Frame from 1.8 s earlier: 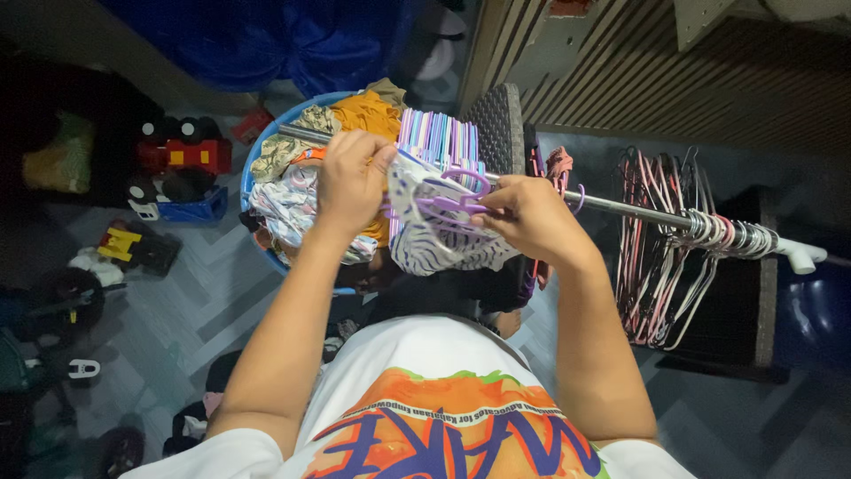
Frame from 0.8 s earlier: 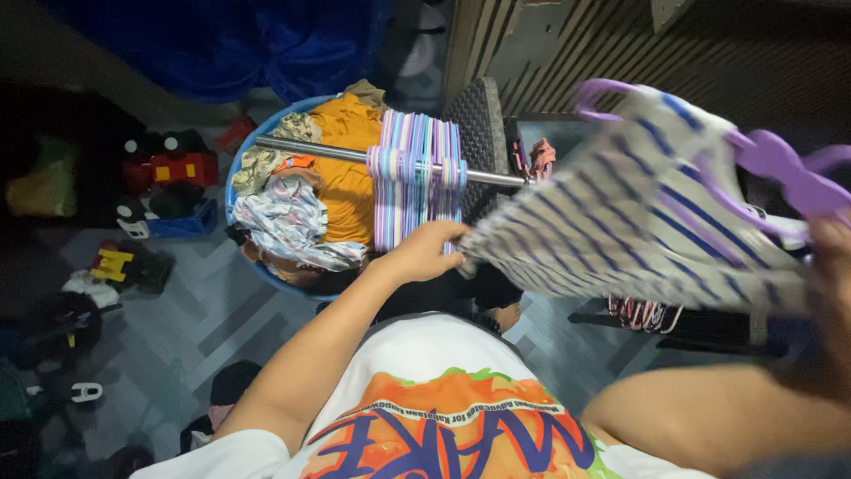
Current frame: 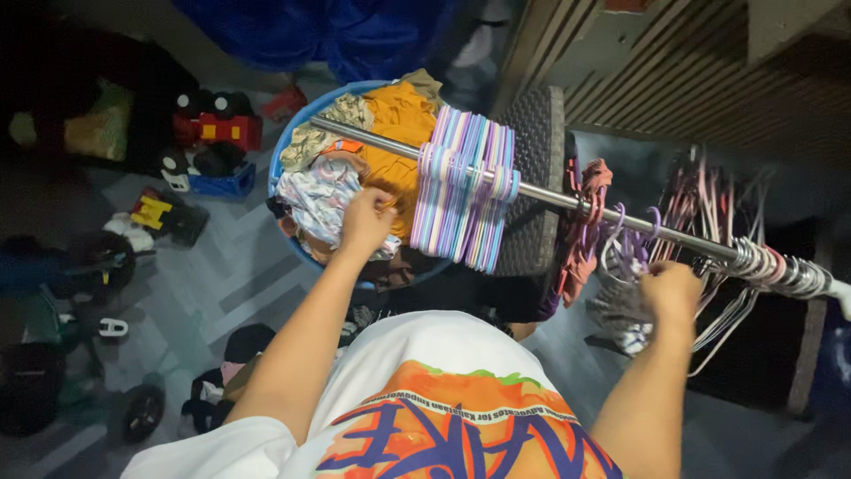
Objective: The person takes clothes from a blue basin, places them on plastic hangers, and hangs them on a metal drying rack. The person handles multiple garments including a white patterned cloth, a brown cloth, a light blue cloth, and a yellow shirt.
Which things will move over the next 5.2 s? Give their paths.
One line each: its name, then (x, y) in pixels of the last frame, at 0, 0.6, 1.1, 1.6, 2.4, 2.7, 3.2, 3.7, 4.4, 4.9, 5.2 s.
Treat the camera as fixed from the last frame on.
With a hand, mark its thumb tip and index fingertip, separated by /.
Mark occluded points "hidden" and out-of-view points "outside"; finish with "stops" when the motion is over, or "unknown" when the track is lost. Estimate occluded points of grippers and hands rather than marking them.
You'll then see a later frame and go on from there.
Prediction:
white top with navy stripes: (620, 295) (609, 269) stops
purple plastic hanger: (638, 253) (614, 231) stops
white patterned garment: (319, 200) (317, 201) (365, 194) (357, 199) (395, 221) (380, 185) (411, 217) (446, 226) (442, 248) (426, 236) (417, 213)
purple plastic hanger: hidden hidden (507, 214) (554, 288) (498, 131) (530, 103) (445, 135) (515, 93) (552, 112) (454, 146) (444, 157)
left hand: (393, 209)/(387, 198) (346, 210)/(343, 204) (355, 149)/(358, 138) (363, 149)/(358, 145) (397, 169)/(430, 124) (378, 110)/(394, 90) (329, 106)/(321, 99) (347, 150)/(372, 151) (429, 202)/(439, 180) (383, 153)/(387, 120) (339, 137)/(350, 124)
right hand: (642, 276)/(650, 269) (558, 249)/(569, 262) (503, 214)/(504, 216) (547, 272)/(550, 270) (495, 154)/(495, 144) (502, 146)/(517, 134) (500, 178)/(483, 145) (536, 143)/(526, 133) (544, 148)/(540, 140) (490, 181)/(483, 169) (497, 191)/(475, 168)

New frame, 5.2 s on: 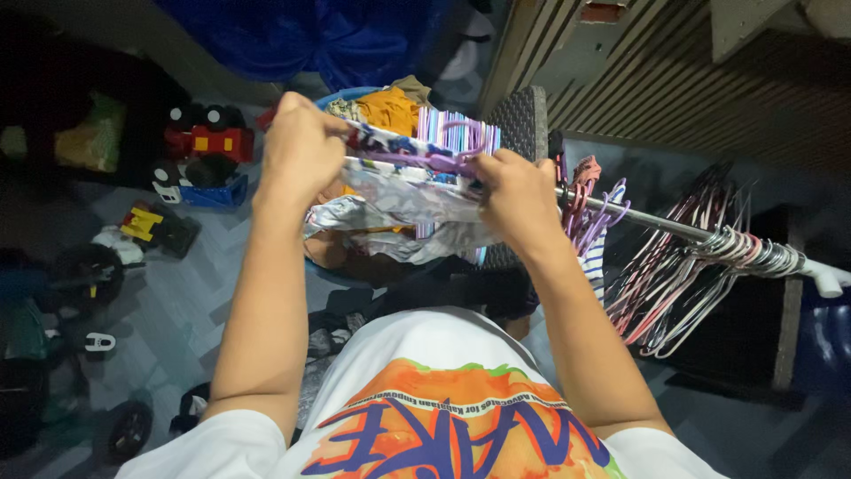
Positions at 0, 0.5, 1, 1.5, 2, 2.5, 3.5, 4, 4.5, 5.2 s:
white patterned garment: (412, 193) (411, 175) (567, 219) (671, 331) (556, 290) (574, 295) (549, 250) (560, 242) stops
purple plastic hanger: (439, 157) (498, 121) (653, 144) (726, 292) (582, 252) (644, 300) (573, 214) (573, 205) stops
bunch of pink, white and black hangers: (685, 259) (685, 259) (685, 259) (685, 259) (685, 259) (685, 259) (685, 259) (678, 252) (675, 263) (693, 237)
left hand: (337, 138)/(348, 125) (376, 229)/(382, 161) (458, 318)/(455, 299) (454, 321)/(456, 303) (449, 315)/(454, 299) (443, 311)/(445, 297) (462, 302)/(464, 289) (474, 305)/(474, 290) (475, 303)/(475, 291) (425, 251)/(423, 247)
right hand: (489, 189)/(469, 167) (540, 164)/(523, 138) (669, 194)/(657, 167) (715, 318)/(720, 308) (550, 266)/(553, 261) (615, 300)/(621, 304) (551, 232)/(553, 228) (636, 245)/(656, 220) (682, 262)/(686, 239) (645, 233)/(671, 213)

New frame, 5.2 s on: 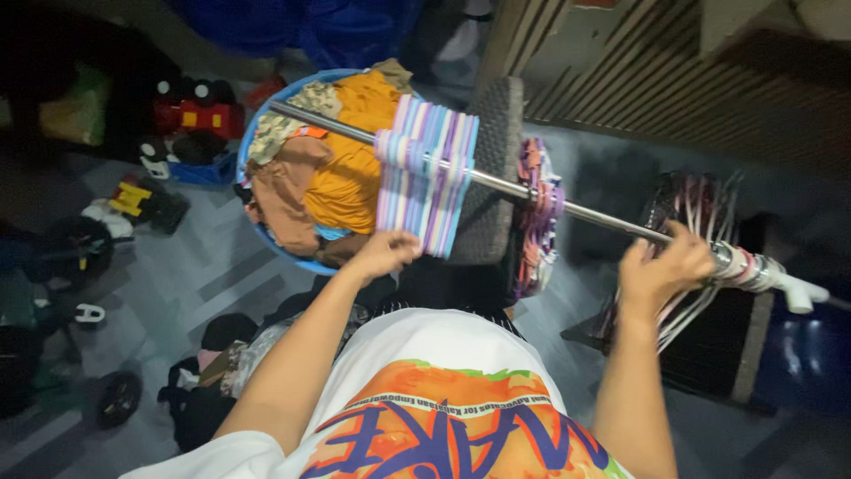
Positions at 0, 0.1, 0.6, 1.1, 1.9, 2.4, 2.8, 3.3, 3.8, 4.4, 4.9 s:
brown garment: (287, 193) (287, 193) (310, 185) (363, 235) (387, 254) (298, 229) (395, 287) (291, 205) (351, 294) (375, 257) (356, 267)
bunch of pink, white and black hangers: (685, 253) (671, 277) stops
left hand: (418, 252)/(417, 247) (392, 221)/(391, 214) (321, 203)/(316, 200) (325, 198)/(357, 193) (340, 198)/(363, 219) (296, 170)/(336, 159) (462, 325)/(503, 319) (209, 168)/(242, 152) (398, 278)/(407, 249) (343, 241)/(374, 229) (367, 239)/(371, 216)
right hand: (639, 245)/(667, 226) (591, 238)/(608, 229) (462, 264)/(465, 258) (412, 240)/(413, 217) (461, 220)/(436, 214) (437, 232)/(432, 221) (365, 222)/(353, 214) (457, 202)/(446, 204) (401, 285)/(389, 283) (457, 280)/(454, 269) (491, 211)/(494, 219)

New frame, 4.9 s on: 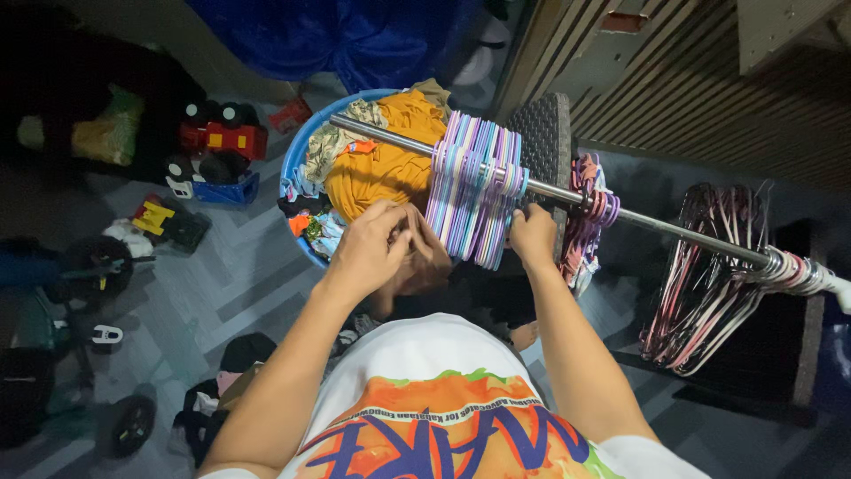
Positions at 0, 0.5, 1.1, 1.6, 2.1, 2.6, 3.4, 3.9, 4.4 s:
brown garment: (418, 259) (425, 253) (426, 252) (404, 252) (436, 268) (454, 238) (664, 369) (592, 281) (598, 242)
light blue plastic hanger: (516, 206) (519, 217) (585, 184) (432, 221) (457, 234) (502, 198) (670, 310) (615, 224) (623, 211)
left hand: (404, 237)/(407, 214) (402, 238)/(409, 206) (412, 213)/(413, 192) (356, 191)/(361, 165) (403, 244)/(429, 224) (395, 214)/(403, 192) (460, 255)/(461, 250) (402, 229)/(400, 220) (337, 167)/(312, 150)
right hand: (516, 210)/(518, 218) (519, 216)/(527, 209) (567, 226)/(576, 213) (458, 258)/(455, 245) (479, 253)/(468, 232) (526, 212)/(514, 191) (682, 333)/(683, 319) (611, 245)/(616, 236) (614, 242)/(617, 242)

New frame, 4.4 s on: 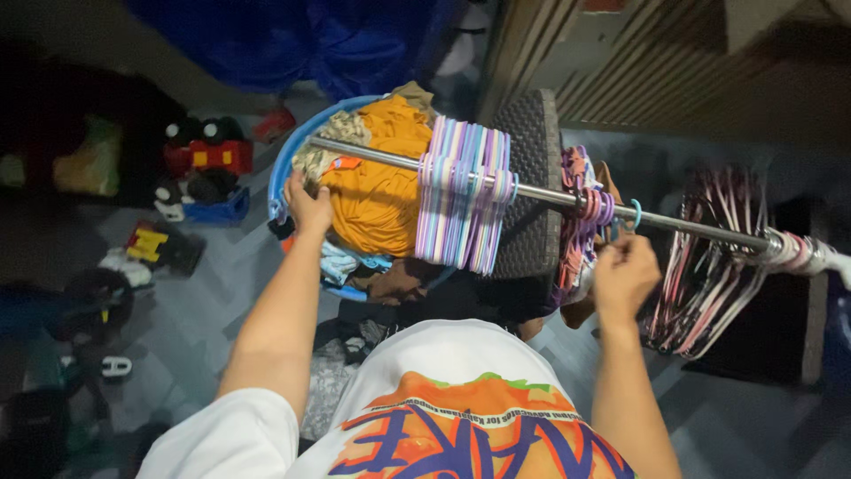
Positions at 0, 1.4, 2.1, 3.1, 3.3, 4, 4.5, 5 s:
beige camouflage garment: (326, 149) (360, 208) (367, 218) (402, 269) (423, 279) (398, 271) (407, 266) (460, 298)
light blue plastic hanger: hidden (497, 224) (565, 267) (445, 265) (466, 237) (539, 200) (431, 229) (486, 277)
left hand: (328, 186)/(301, 170) (359, 224)/(342, 190) (352, 183)/(333, 191) (335, 232)/(350, 218) (352, 233)/(364, 234) (388, 241)/(406, 190) (324, 214)/(336, 191) (411, 209)/(417, 186)
right hand: (614, 247)/(617, 247) (497, 220)/(501, 227) (579, 286)/(585, 285) (498, 263)/(487, 265) (507, 248)/(493, 248) (512, 235)/(511, 226) (481, 262)/(461, 243) (524, 299)/(526, 290)

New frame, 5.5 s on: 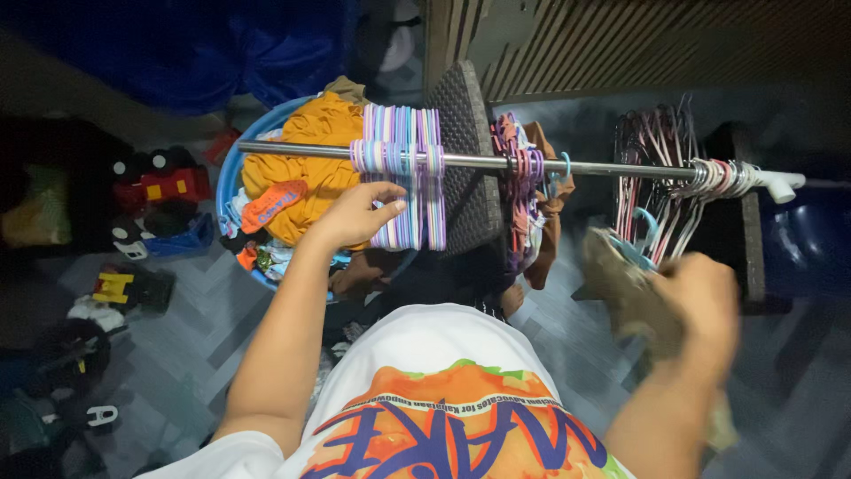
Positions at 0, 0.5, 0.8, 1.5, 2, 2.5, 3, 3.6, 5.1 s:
beige camouflage garment: (638, 303) (565, 234) (562, 210) (545, 180) (540, 169) stops
light blue plastic hanger: (636, 253) (586, 186) (589, 185) (594, 185) (598, 174) stops
small orange cloth: (273, 205) (273, 205) (272, 204) (281, 179) (310, 171) stops
light blue printed garment: (277, 259) (277, 259) (277, 259) (277, 259) (277, 259) (282, 260) (182, 191) (184, 147) (371, 252)
purple plastic hanger: hidden hidden hidden hidden hidden (472, 206) (513, 250) (553, 200) (447, 172)
left hand: (402, 208)/(402, 196) (395, 225)/(388, 210) (316, 216)/(281, 188) (311, 179)/(320, 189) (295, 261)/(278, 253) (320, 261)/(319, 271) (311, 219)/(305, 213) (98, 117)/(108, 105) (389, 256)/(388, 231)
right hand: (648, 277)/(658, 270) (588, 206)/(592, 201) (597, 212)/(605, 208) (571, 225)/(577, 227) (483, 216)/(487, 208) (471, 204)/(477, 204) (525, 259)/(531, 266) (570, 219)/(572, 202) (461, 204)/(458, 207)

